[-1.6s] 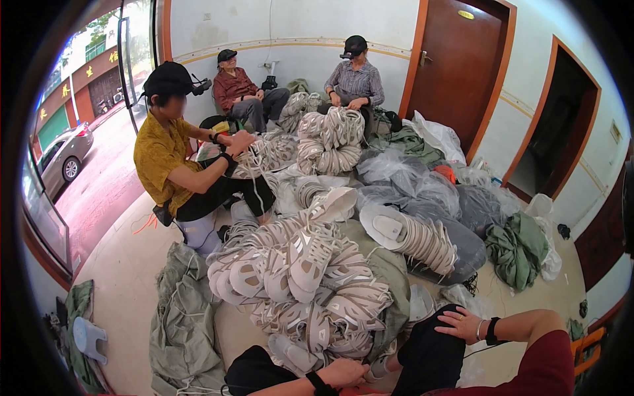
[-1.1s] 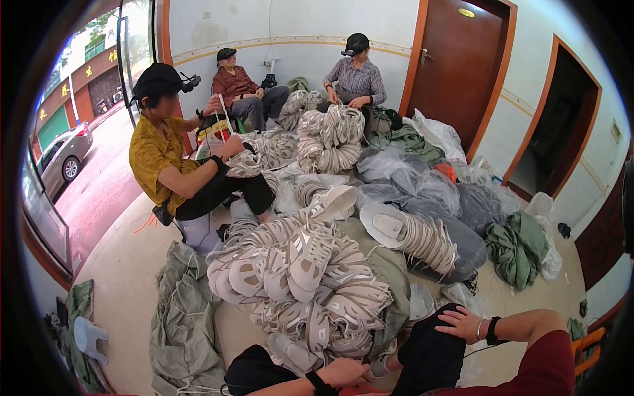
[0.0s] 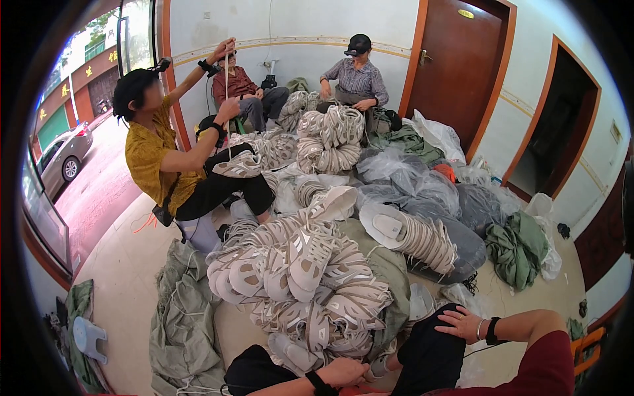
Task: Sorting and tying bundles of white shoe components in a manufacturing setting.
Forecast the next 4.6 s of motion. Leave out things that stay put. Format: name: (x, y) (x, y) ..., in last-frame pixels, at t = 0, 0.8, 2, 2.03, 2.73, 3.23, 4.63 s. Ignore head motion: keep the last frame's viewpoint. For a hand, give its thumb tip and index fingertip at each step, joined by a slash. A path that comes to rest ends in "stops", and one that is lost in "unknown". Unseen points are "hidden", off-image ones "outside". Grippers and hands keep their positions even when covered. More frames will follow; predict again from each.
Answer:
left hand: (363, 382)/(363, 369) (363, 379)/(363, 369) (363, 379)/(362, 371) (362, 379)/(362, 371) (364, 383)/(363, 370) (360, 379)/(360, 370) (394, 392)/(382, 383)
right hand: (465, 338)/(436, 329) (464, 338)/(437, 329) (466, 339)/(437, 329) (465, 339)/(437, 329) (465, 339)/(436, 329) (445, 334)/(410, 329) (404, 328)/(401, 309)

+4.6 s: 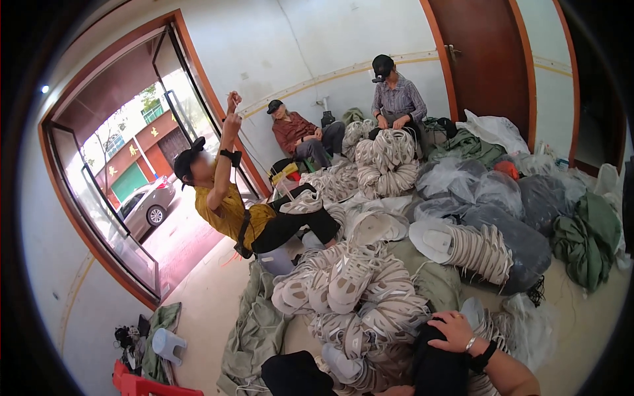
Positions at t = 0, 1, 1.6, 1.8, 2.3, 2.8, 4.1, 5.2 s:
left hand: outside outside outside outside outside outside outside (229, 391)/(229, 390)
right hand: (431, 343)/(433, 324) (432, 343)/(432, 325) (438, 344)/(439, 325) (437, 343)/(438, 322) (445, 341)/(445, 321) (445, 339)/(445, 319) (440, 342)/(441, 323) (461, 328)/(455, 311)

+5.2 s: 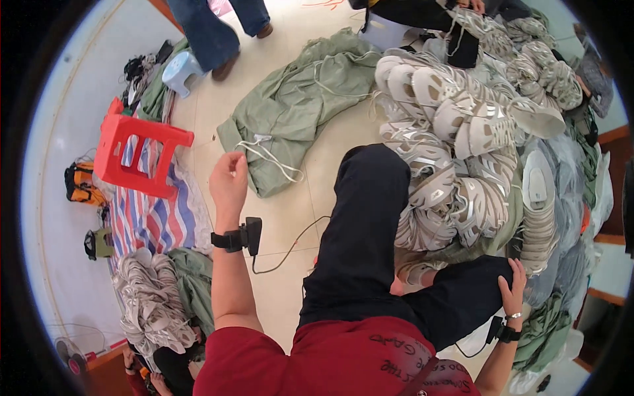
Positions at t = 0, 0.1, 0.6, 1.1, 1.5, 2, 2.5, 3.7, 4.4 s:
white flat shoelace: (269, 156) (269, 156) (269, 156) (269, 156) (269, 156) (269, 156) (269, 156) (281, 172) (514, 331)
left hand: (245, 160)/(243, 158) (255, 178)/(253, 177) (331, 208)/(329, 205) (327, 195)/(320, 184) (316, 207)/(308, 199) (309, 198)/(299, 191) (298, 179)/(286, 175) (324, 184)/(329, 175) (522, 324)/(526, 325)
right hand: (502, 279)/(512, 260) (502, 276)/(511, 258) (505, 272)/(513, 253) (501, 276)/(511, 258) (498, 277)/(510, 261) (500, 277)/(512, 261) (500, 276)/(512, 261) (499, 273)/(510, 255) (507, 335)/(519, 304)

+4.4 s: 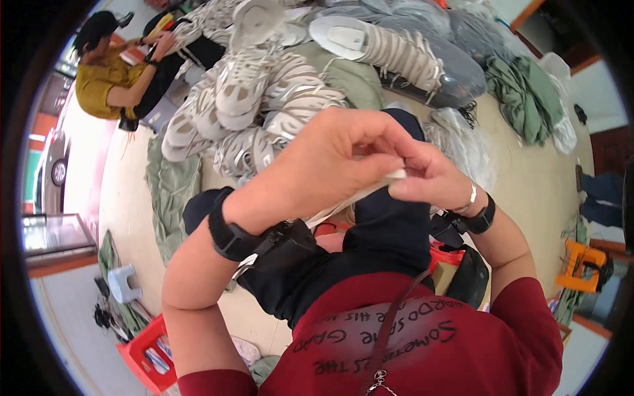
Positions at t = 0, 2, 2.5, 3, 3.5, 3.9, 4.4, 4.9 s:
white flat shoelace: (349, 201) (376, 146) (410, 162) (396, 188) (385, 236) (435, 137) (412, 197) (466, 179)
right hand: (400, 190)/(372, 152) (487, 121)/(481, 119) (517, 142)/(516, 137) (438, 157)/(428, 131) (383, 225)/(374, 228) (506, 121)/(501, 117) (419, 176)/(403, 158) (478, 157)/(464, 179)

